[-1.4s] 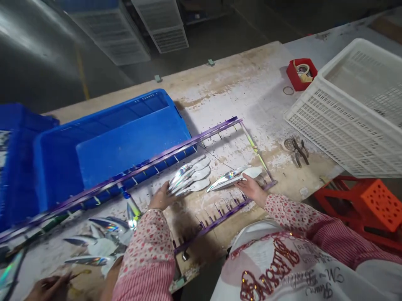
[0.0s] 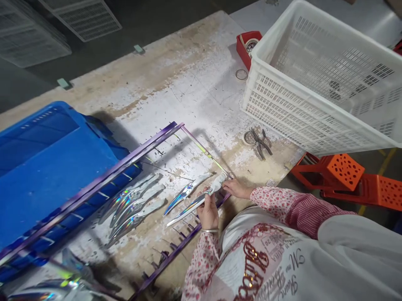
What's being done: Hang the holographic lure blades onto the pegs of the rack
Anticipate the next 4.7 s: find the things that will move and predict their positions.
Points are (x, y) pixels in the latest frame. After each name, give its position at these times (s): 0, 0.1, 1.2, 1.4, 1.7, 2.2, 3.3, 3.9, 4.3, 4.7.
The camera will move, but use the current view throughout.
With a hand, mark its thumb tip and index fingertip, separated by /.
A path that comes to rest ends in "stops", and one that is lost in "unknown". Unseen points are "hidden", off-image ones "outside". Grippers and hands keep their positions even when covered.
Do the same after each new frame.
holographic lure blade: (199, 201) (199, 201) (199, 203) (196, 204) (194, 205) (198, 213) (128, 200) (200, 210) (202, 211) (202, 213)
left hand: (207, 194)/(203, 193) (208, 194)/(203, 193) (207, 198)/(204, 196) (208, 199)/(203, 196) (205, 200)/(202, 197) (208, 204)/(203, 203) (156, 187)/(154, 186) (207, 204)/(203, 202) (211, 203)/(206, 202) (214, 203)/(207, 202)
right hand: (225, 188)/(224, 188) (224, 188)/(224, 188) (226, 193)/(227, 193) (226, 194)/(227, 194) (226, 194)/(228, 194) (224, 193)/(225, 193) (228, 201)/(231, 201) (229, 194)/(230, 194) stops

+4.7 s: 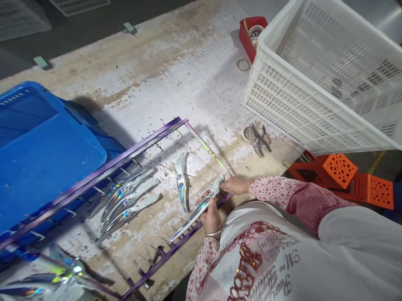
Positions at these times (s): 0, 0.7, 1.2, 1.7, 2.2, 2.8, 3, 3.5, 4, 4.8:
holographic lure blade: (199, 210) (193, 180) (196, 161) (198, 161) stops
holographic lure blade: (183, 181) (183, 181) (183, 181) (183, 181) (180, 172) (183, 196) (185, 212) (177, 225) (165, 229) (181, 220)
left hand: (211, 199)/(204, 199) (207, 181)/(200, 176) (205, 164)/(201, 159) unknown
right hand: (224, 189)/(225, 190) (226, 188)/(227, 187) (182, 128)/(171, 120) (183, 127)/(169, 120) (185, 124)/(173, 115) (200, 169)/(196, 163) (201, 206)/(202, 205) (210, 210)/(208, 206) (213, 198)/(212, 196) (212, 198)/(211, 197)

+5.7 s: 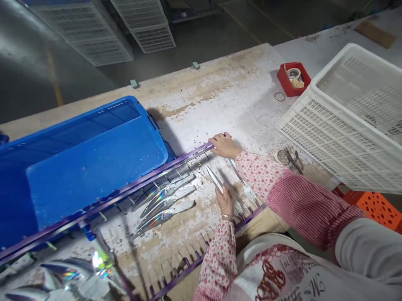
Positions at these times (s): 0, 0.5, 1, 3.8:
holographic lure blade: (162, 217) (162, 217) (165, 223) (204, 196)
left hand: (224, 185)/(226, 189) (226, 182)/(226, 184) (186, 210)/(179, 209) (211, 198)/(213, 204)
right hand: (211, 148)/(210, 141) (213, 150)/(209, 142) (221, 190)/(217, 189) (196, 156)/(193, 147)

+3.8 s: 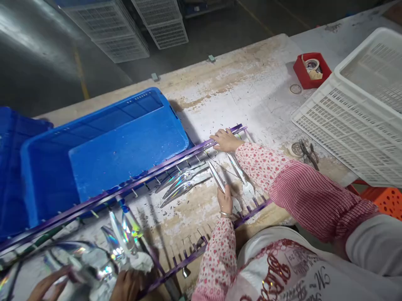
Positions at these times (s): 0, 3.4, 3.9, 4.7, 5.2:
holographic lure blade: (185, 187) hidden (199, 192) (204, 197) (204, 197)
holographic lure blade: (183, 178) (183, 178) (183, 178) (189, 188) (142, 259)
right hand: (213, 144)/(210, 136) (223, 227)/(223, 224) (198, 157)/(195, 146) (216, 189)/(213, 189) (186, 238)/(185, 224)

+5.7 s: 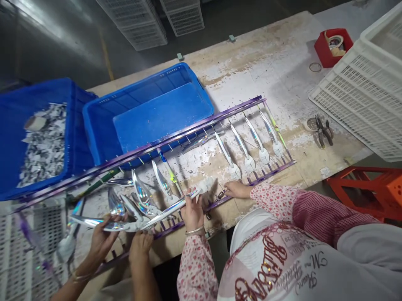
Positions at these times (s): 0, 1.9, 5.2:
right hand: (225, 191)/(225, 189) (207, 132)/(203, 121) (199, 170)/(199, 170)

